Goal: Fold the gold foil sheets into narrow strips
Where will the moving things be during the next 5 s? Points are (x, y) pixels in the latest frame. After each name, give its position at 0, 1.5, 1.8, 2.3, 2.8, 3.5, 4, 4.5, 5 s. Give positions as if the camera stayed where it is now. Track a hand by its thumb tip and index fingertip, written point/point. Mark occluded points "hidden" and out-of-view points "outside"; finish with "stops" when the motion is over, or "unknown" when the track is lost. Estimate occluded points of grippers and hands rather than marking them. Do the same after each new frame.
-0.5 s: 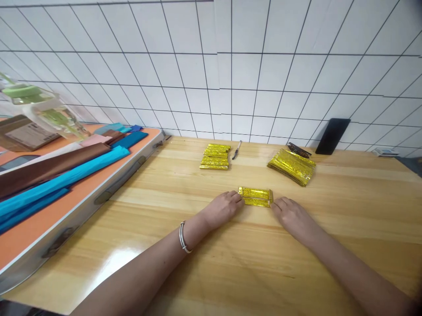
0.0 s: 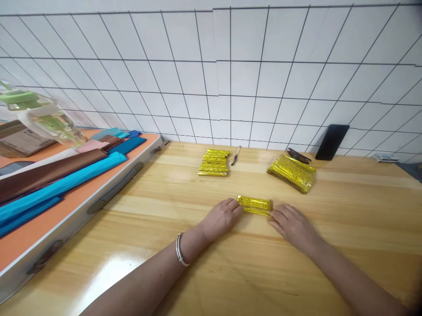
right hand: (274, 221)/(271, 216) (279, 217)/(274, 216) (278, 214)/(274, 214) (277, 212)/(274, 215) (275, 211)/(275, 214) (275, 210)/(275, 210) (274, 211)/(274, 211) (276, 215)/(273, 211) (277, 215)/(278, 215)

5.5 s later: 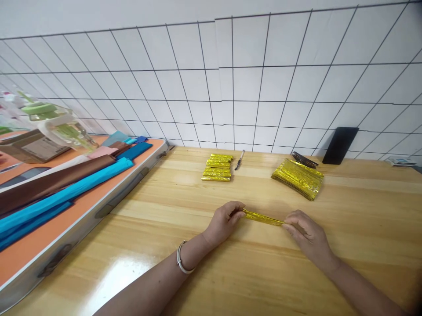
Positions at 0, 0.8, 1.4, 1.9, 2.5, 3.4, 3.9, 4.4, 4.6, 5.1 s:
gold foil sheet: (263, 218) (264, 218) (260, 221) (260, 223) (260, 222) (264, 225) (261, 222) (262, 226) stops
left hand: (242, 213)/(244, 208) (239, 213)/(245, 213) (240, 213)/(239, 218) (242, 215)/(241, 220) (242, 216)/(244, 214) (253, 238)/(262, 228) (265, 262)/(271, 231) (259, 269)/(260, 231) (261, 269)/(262, 233) (260, 265)/(258, 233)
right hand: (288, 226)/(287, 228) (285, 223)/(283, 221) (284, 226)/(281, 230) (278, 223)/(279, 227) (278, 223)/(278, 225) (281, 225)/(272, 219) (278, 234)/(263, 221) (275, 251)/(269, 225) (271, 255)/(264, 230) (262, 257)/(264, 229)

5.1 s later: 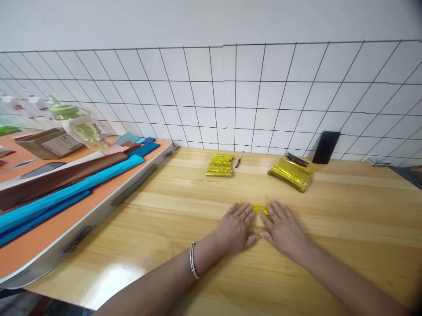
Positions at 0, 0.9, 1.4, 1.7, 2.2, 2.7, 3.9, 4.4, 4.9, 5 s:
gold foil sheet: (257, 209) (260, 209) (259, 208) (259, 207) (260, 211) (254, 211) (273, 207) stops
left hand: (258, 237)/(256, 214) (245, 230)/(250, 213) (239, 215)/(247, 212) (240, 213)/(248, 211) (249, 208)/(241, 208) (254, 211)/(243, 210) (240, 204)/(237, 203) (279, 231)/(280, 222) (259, 225)/(261, 218) (260, 225)/(261, 218)
right hand: (260, 233)/(261, 212) (277, 232)/(274, 217) (278, 232)/(272, 216) (278, 232)/(273, 217) (279, 224)/(273, 218) (259, 212)/(267, 208) (286, 213)/(289, 201) (283, 212)/(284, 200) stops

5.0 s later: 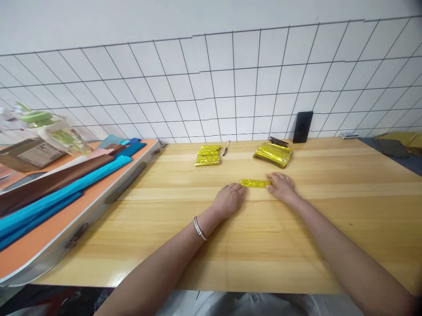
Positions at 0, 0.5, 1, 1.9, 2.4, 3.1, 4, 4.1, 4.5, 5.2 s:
gold foil sheet: (255, 183) (253, 182) (253, 183) (256, 182) (242, 175) stops
left hand: (245, 196)/(247, 191) (245, 196)/(248, 189) (245, 196)/(248, 189) (245, 196)/(248, 188) (230, 187)/(235, 183) (226, 183)/(231, 179) (231, 183)/(229, 181) (232, 182)/(229, 182) stops
right hand: (268, 186)/(268, 176) (262, 191)/(251, 187) (262, 191)/(256, 188) (285, 193)/(272, 188) (266, 181)/(256, 179) (272, 182)/(257, 178) stops

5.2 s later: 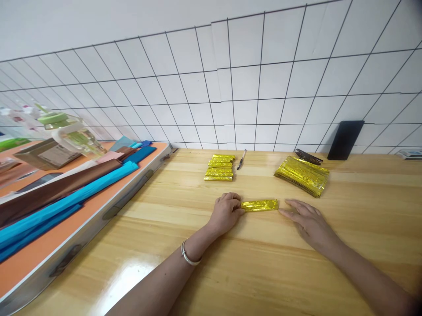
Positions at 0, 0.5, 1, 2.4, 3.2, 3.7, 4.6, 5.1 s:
gold foil sheet: (260, 205) (261, 208) (261, 209) (259, 218) (262, 216) stops
left hand: (244, 210)/(241, 211) (243, 210)/(243, 211) (242, 211)/(243, 212) (233, 223)/(243, 213) (245, 221)/(246, 218) (246, 219)/(245, 220) (246, 224)/(247, 226) (246, 221)/(250, 221)
right hand: (299, 221)/(281, 211) (297, 222)/(284, 212) (291, 223)/(281, 207) (288, 232)/(277, 225) (287, 236)/(282, 229) (287, 230)/(282, 228) stops

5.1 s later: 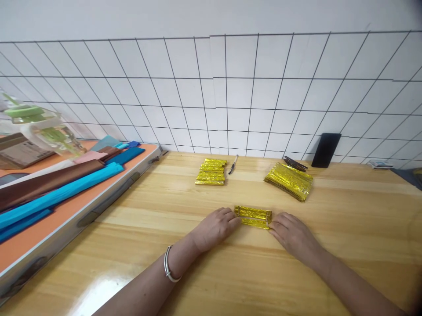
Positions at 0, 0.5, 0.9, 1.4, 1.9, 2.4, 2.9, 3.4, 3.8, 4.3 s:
gold foil sheet: (253, 218) (252, 218) (254, 221) (253, 224) (251, 225) (251, 227) (252, 228) stops
left hand: (236, 225)/(240, 225) (236, 227)/(242, 226) (239, 225)/(241, 228) (237, 232)/(239, 231) (235, 233)/(236, 234) (231, 233)/(231, 238) (233, 236)/(235, 238) (234, 234)/(235, 236) (233, 230)/(234, 237) (233, 234)/(233, 238)
right hand: (273, 230)/(270, 229) (274, 229)/(270, 228) (275, 227)/(273, 232) (274, 227)/(274, 232) (273, 231)/(271, 232) (274, 234)/(271, 235) (274, 235)/(270, 237) (274, 234)/(273, 240) stops

